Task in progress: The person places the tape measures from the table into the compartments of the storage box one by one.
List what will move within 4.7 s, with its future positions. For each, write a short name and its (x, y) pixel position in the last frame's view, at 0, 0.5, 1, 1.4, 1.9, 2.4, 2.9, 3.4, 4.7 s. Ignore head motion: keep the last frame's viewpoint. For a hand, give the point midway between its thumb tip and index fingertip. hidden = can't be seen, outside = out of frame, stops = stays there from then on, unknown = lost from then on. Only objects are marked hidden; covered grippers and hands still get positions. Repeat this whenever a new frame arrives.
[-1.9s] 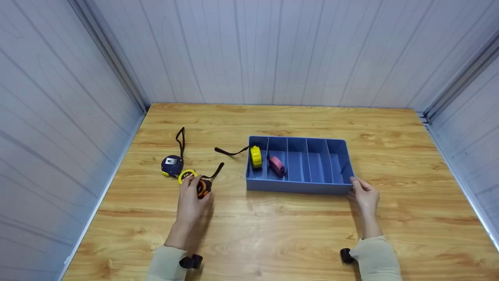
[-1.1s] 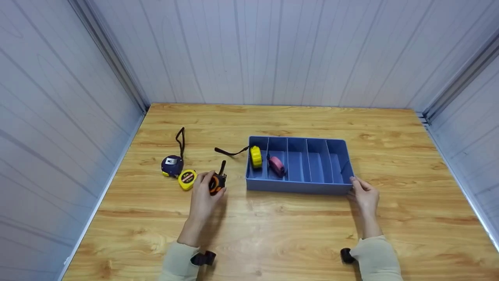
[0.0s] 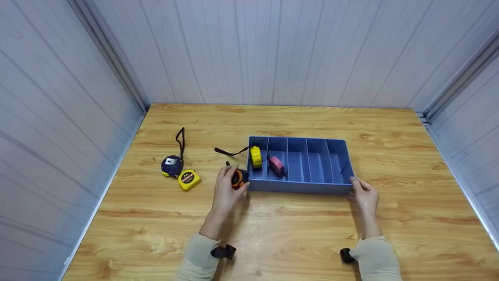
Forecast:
orange and black tape measure: (239, 179) (250, 176) (260, 175) (268, 174) (278, 172) (286, 169) (293, 167) (297, 165) (299, 165)
left hand: (241, 172) (252, 170) (262, 169) (270, 169) (281, 166) (289, 164) (297, 161) stops

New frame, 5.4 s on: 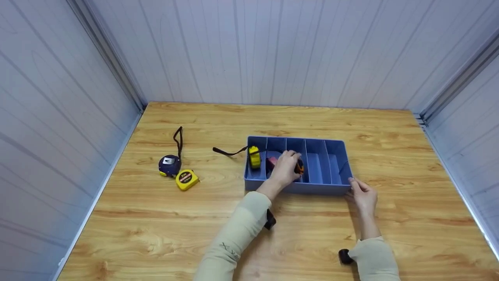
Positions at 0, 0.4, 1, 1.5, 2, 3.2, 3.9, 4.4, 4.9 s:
left hand: (299, 164) (298, 163) (294, 159) (283, 156) (270, 157) (235, 162) (211, 167) (199, 170) (194, 172)

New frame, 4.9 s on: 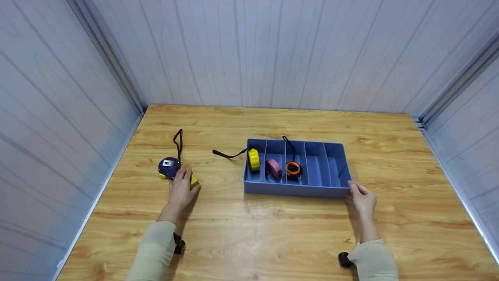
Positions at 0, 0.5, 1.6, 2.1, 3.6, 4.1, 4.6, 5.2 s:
yellow tape measure with black label: (190, 181) (190, 179) (198, 177) (205, 174) (236, 169) (249, 167) (262, 165) (278, 165)
left hand: (193, 175) (191, 175) (199, 171) (206, 169) (237, 162) (250, 159) (265, 158) (280, 158)

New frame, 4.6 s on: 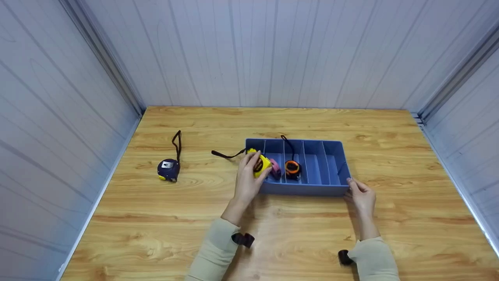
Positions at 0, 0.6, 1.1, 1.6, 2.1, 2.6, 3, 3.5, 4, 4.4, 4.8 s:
yellow tape measure with black label: (260, 165) (276, 165) (289, 167) (302, 168) (313, 167) (317, 167) (319, 168) (319, 171) (317, 175) stops
left hand: (263, 158) (279, 157) (293, 160) (306, 163) (316, 163) (320, 163) (320, 165) (320, 170) (319, 174) (318, 174) (319, 167)

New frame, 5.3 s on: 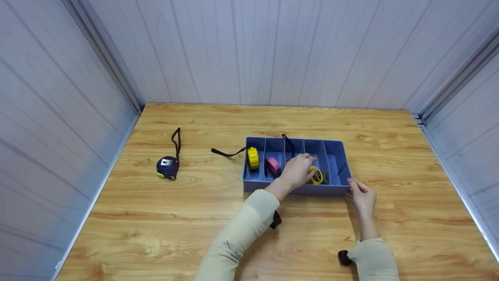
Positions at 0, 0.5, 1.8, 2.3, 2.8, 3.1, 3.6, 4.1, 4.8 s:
left hand: (314, 163) (302, 159) (249, 148) (224, 148) (199, 152) (187, 154) (175, 158) (169, 160) (169, 160)

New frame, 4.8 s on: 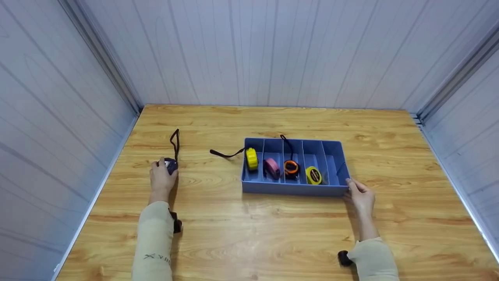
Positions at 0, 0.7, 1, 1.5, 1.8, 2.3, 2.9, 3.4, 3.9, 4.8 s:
dark blue tape measure: (168, 166) (172, 167) (177, 165) (185, 163) (191, 163) (203, 162) (219, 161) (232, 161) (247, 160) (271, 159)
left hand: (167, 162) (171, 164) (175, 162) (184, 158) (190, 158) (202, 158) (218, 157) (231, 156) (246, 155) (271, 154)

